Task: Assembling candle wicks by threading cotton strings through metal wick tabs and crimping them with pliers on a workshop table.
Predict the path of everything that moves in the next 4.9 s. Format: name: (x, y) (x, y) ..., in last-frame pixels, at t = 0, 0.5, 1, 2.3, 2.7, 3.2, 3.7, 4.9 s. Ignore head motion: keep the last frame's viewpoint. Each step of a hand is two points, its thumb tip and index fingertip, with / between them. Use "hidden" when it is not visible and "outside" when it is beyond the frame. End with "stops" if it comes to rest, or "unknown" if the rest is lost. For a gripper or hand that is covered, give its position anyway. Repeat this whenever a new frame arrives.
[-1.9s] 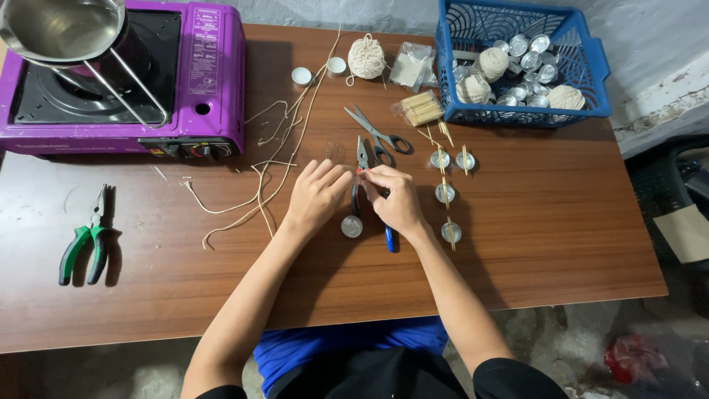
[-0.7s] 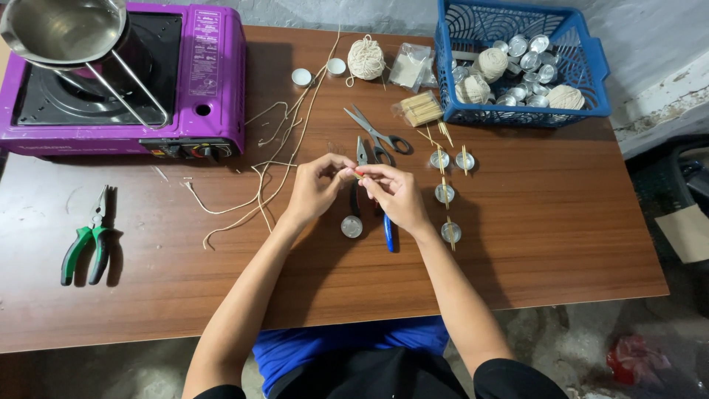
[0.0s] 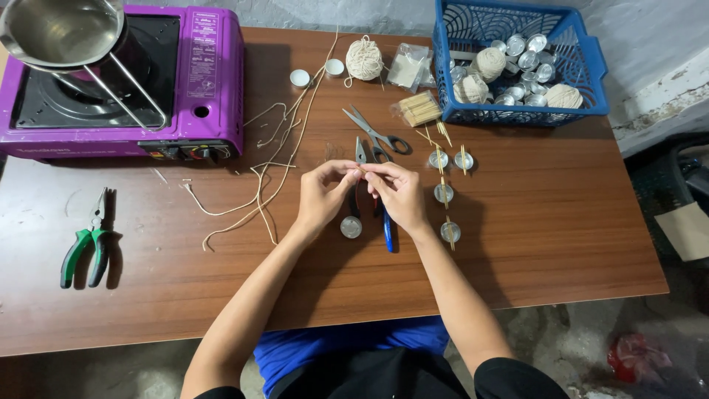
thin wooden sticks: (361, 168) (360, 169) (358, 167) (361, 173) (358, 177) (356, 179) (348, 183) (361, 173)
left hand: (360, 173)/(360, 165) (358, 172)/(358, 169) (356, 175)/(357, 170) (358, 178)/(354, 176) (352, 175)/(340, 178) (356, 171)/(346, 175) (353, 173)/(353, 174) (359, 177)/(354, 178)
right hand: (367, 174)/(362, 166) (365, 171)/(362, 165) (362, 169)/(360, 168) (365, 171)/(363, 172) (363, 178)/(359, 178) (359, 177)/(355, 175) (354, 179)/(349, 179) (366, 173)/(362, 174)

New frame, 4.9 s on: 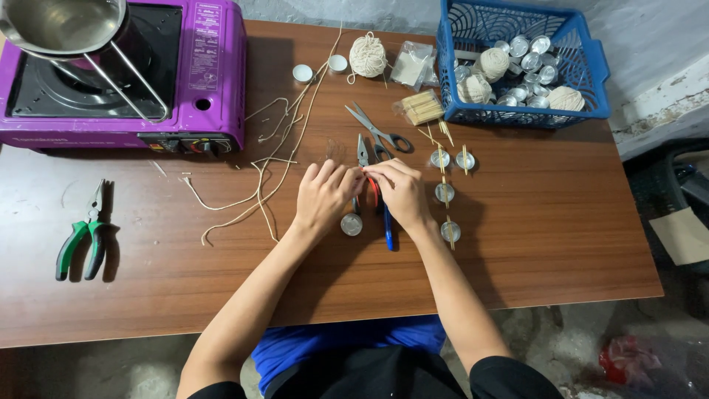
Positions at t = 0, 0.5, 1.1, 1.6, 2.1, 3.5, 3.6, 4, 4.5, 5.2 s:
thin wooden sticks: (363, 171) (361, 173) (359, 176) (350, 183) (359, 175) (364, 173) (362, 173) (359, 174) (356, 178) (350, 192)
left hand: (361, 175)/(357, 175) (358, 171)/(353, 172) (357, 172)/(349, 169) (348, 174)/(350, 174) (359, 176)/(363, 179) (359, 172)/(358, 171) (356, 173)/(356, 172) (361, 177)/(355, 165) (360, 176)/(344, 163) (357, 193)/(342, 178)
right hand: (369, 171)/(365, 172) (363, 174)/(364, 177) (363, 177)/(360, 175) (354, 180)/(350, 180) (362, 173)/(362, 175) (367, 174)/(363, 170) (364, 176)/(361, 172) (366, 178)/(360, 173) (360, 178)/(357, 170) (358, 190)/(354, 188)

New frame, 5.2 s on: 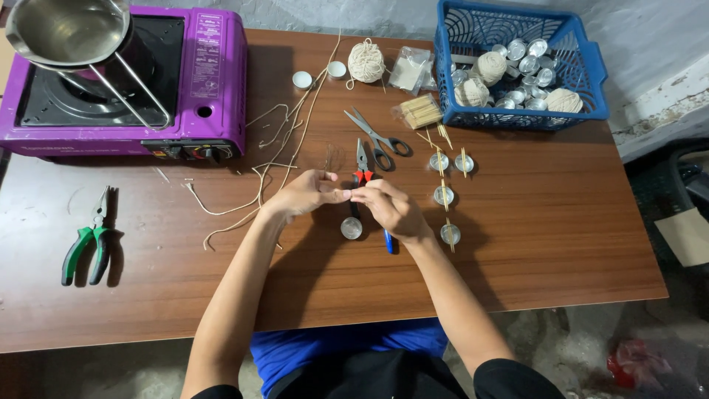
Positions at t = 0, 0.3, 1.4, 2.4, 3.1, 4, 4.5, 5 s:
red and black needle-nose pliers: (363, 176) (363, 176) (363, 176) (364, 177) (378, 162) (361, 183) (369, 179) (365, 178)
thin wooden sticks: (349, 195) (349, 188) (353, 173) (339, 155) (338, 149) (341, 157) stops
left hand: (356, 196)/(341, 182) (358, 190)/(342, 174) (355, 173)/(339, 150) (338, 159)/(341, 153) (333, 155)/(323, 142) (340, 162)/(328, 144) (345, 159)/(341, 150) (345, 157)/(343, 153)
right hand: (356, 193)/(353, 191) (356, 188)/(353, 184) (362, 182)/(361, 173) (345, 203)/(374, 187) (387, 180)/(385, 180) (373, 199)/(370, 202) (364, 181)/(371, 198) (360, 180)/(366, 196)

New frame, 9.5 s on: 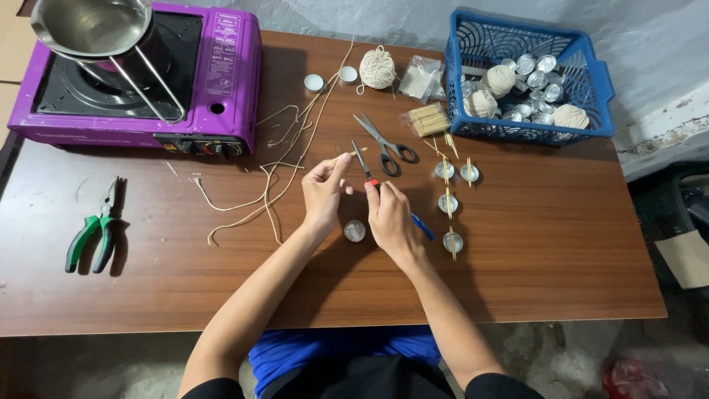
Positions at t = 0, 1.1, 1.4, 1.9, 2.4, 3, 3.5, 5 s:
thin wooden sticks: (349, 155) (350, 155) (349, 155) (350, 156) (320, 144) (320, 149) (337, 164) (354, 178)
left hand: (349, 155)/(348, 156) (351, 155)/(350, 156) (351, 156)/(350, 156) (352, 156)/(351, 157) (320, 142)/(320, 145) (321, 144)/(320, 145) (349, 166)/(344, 161) (358, 182)/(358, 176)
right hand: (367, 185)/(374, 201) (368, 185)/(373, 199) (368, 185)/(374, 200) (368, 186)/(372, 199) (371, 187)/(377, 194) (344, 189)/(369, 178) (349, 169)/(350, 164) (361, 183)/(361, 178)

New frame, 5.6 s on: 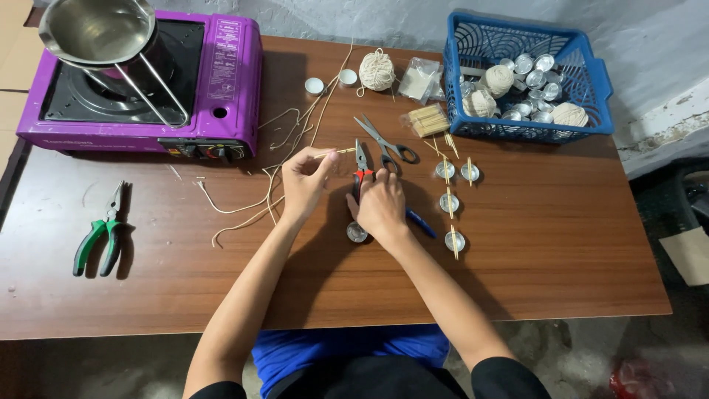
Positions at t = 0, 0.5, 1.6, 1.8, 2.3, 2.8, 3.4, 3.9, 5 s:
red and black needle-nose pliers: (363, 175) (378, 166) (362, 178) (362, 178) (364, 179) (365, 176) (358, 179) (359, 180) (374, 180)
left hand: (337, 155)/(335, 154) (328, 148)/(330, 151) (340, 150)/(345, 159) (341, 152)/(345, 160) (344, 153)/(347, 162) (338, 150)/(340, 154) (337, 150)/(338, 149) (340, 149)/(339, 149) (332, 152)/(329, 149)
right hand: (348, 199)/(370, 182) (382, 179)/(380, 181) (359, 191)/(367, 190) (361, 189)/(370, 189) (364, 190)/(372, 191) (364, 188)/(370, 191) (359, 190)/(360, 197) (360, 192)/(362, 198) (369, 195)/(379, 193)

